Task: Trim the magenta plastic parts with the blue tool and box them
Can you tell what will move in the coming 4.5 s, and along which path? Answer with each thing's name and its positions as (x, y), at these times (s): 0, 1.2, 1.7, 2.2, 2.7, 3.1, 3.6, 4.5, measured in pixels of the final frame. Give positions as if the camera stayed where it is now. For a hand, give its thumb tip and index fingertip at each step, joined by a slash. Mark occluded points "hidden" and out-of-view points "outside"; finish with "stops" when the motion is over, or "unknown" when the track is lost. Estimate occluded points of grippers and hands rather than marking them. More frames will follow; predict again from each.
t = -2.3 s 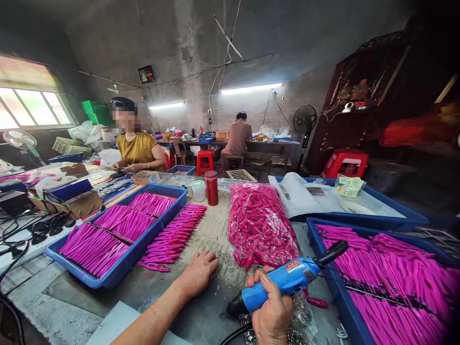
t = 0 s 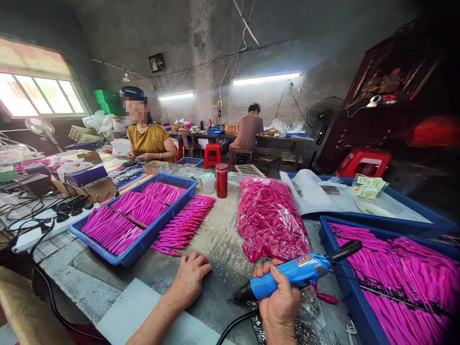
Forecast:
magenta plastic part: (167, 251) (167, 251) (167, 251) (169, 253) (172, 255) (172, 255) (171, 255) (195, 266)
left hand: (204, 270)/(212, 273) (209, 277)/(219, 278) (204, 272)/(218, 273) (180, 244)/(186, 240) (174, 237)/(179, 236) (176, 237)/(179, 236) (176, 236)/(178, 237) (194, 266)/(195, 270)

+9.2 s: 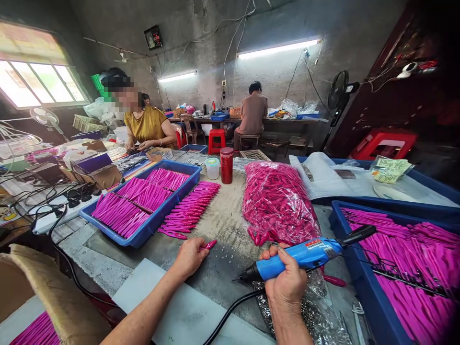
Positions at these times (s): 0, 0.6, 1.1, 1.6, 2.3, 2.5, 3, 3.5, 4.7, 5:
blue electric tool: (296, 258) (297, 260) (262, 229) (233, 212) (232, 212) (227, 211) (214, 205) (254, 221) (274, 231) (267, 228)
magenta plastic part: (206, 247) (207, 247) (210, 248) (212, 248) (211, 248) (212, 248) (211, 249) (211, 249) (218, 257) (219, 255)
left hand: (205, 251)/(206, 254) (206, 251)/(206, 255) (208, 252)/(209, 256) (208, 252)/(211, 255) (208, 252)/(212, 256) (208, 252)/(211, 256) (207, 251)/(212, 255) (208, 253)/(210, 258) (214, 260)/(216, 267) (214, 258)/(216, 264)
right hand: (280, 249)/(283, 248) (281, 250)/(283, 248) (241, 226)/(251, 224) (213, 215)/(224, 210) (213, 215)/(224, 210) (207, 217)/(219, 211) (197, 217)/(207, 212) (230, 221)/(242, 217) (253, 228)/(261, 225) (246, 227)/(256, 224)

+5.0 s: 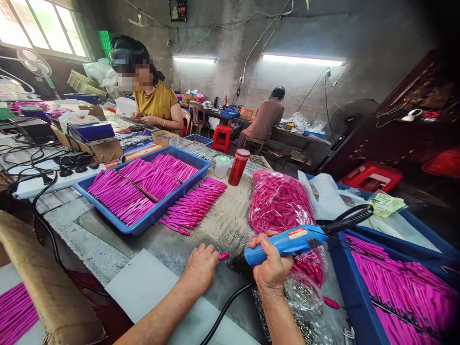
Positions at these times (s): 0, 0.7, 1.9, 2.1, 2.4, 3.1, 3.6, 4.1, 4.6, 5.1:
blue electric tool: (285, 243) (290, 250) (284, 243) (271, 231) (262, 225) (255, 221) (233, 205) (286, 247) (301, 267) (304, 269)
magenta plastic part: (219, 257) (218, 256) (220, 256) (220, 256) (219, 256) (218, 257) (219, 255) (204, 268) (182, 279) (182, 270)
left hand: (215, 260)/(214, 266) (211, 257)/(210, 264) (214, 259)/(213, 266) (215, 261)/(215, 267) (215, 261)/(215, 267) (216, 261)/(216, 268) (216, 260)/(217, 267) (204, 266)/(203, 271) (184, 258)/(186, 263) (177, 234)/(179, 236)
right hand: (265, 238)/(271, 236) (271, 242)/(275, 240) (263, 236)/(268, 234) (249, 227)/(257, 224) (242, 223)/(250, 219) (235, 221)/(244, 219) (218, 215)/(224, 214) (259, 239)/(270, 238) (277, 256)/(283, 254) (280, 257)/(286, 257)

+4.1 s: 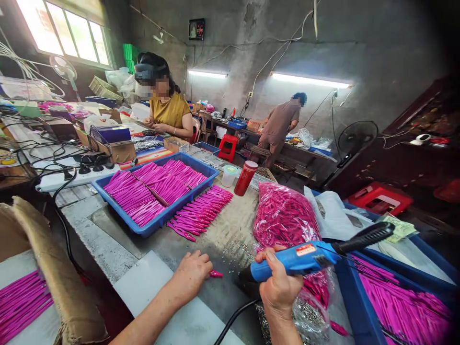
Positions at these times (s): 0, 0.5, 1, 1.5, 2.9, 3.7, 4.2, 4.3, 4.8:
blue electric tool: (295, 261) (310, 283) (312, 285) (313, 284) (314, 282) (314, 282) (312, 278) (307, 271) (274, 240)
magenta plastic part: (211, 274) (191, 282) (188, 271) stops
magenta plastic part: (181, 232) (181, 232) (185, 238) (201, 258) (215, 259) (220, 259) stops
left hand: (208, 272)/(207, 278) (191, 262)/(191, 267) (184, 238)/(185, 240) (199, 257)/(198, 259) (213, 259)/(212, 265) (217, 263)/(217, 264) stops
right hand: (268, 250)/(278, 250) (285, 268)/(290, 268) (288, 270)/(293, 271) (291, 271)/(293, 270) (295, 269)/(296, 269) (295, 268)/(295, 269) (290, 265)/(293, 264) (284, 260)/(289, 259) (252, 235)/(260, 232)

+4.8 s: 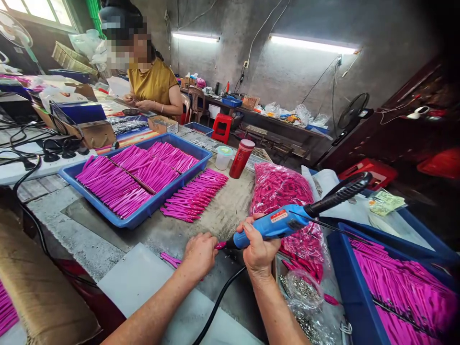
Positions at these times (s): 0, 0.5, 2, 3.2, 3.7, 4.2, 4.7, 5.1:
blue electric tool: (272, 226) (265, 222) (307, 255) (314, 263) (312, 264) stops
magenta plastic part: (218, 246) (218, 247) (224, 258) (222, 255) (223, 254) stops
left hand: (214, 251)/(214, 252) (215, 251)/(215, 252) (220, 261)/(220, 265) (218, 257)/(218, 263) (219, 257)/(218, 261) stops
right hand: (247, 222)/(256, 218) (242, 220)/(252, 216) (276, 244)/(286, 241) (284, 253)/(291, 249) stops

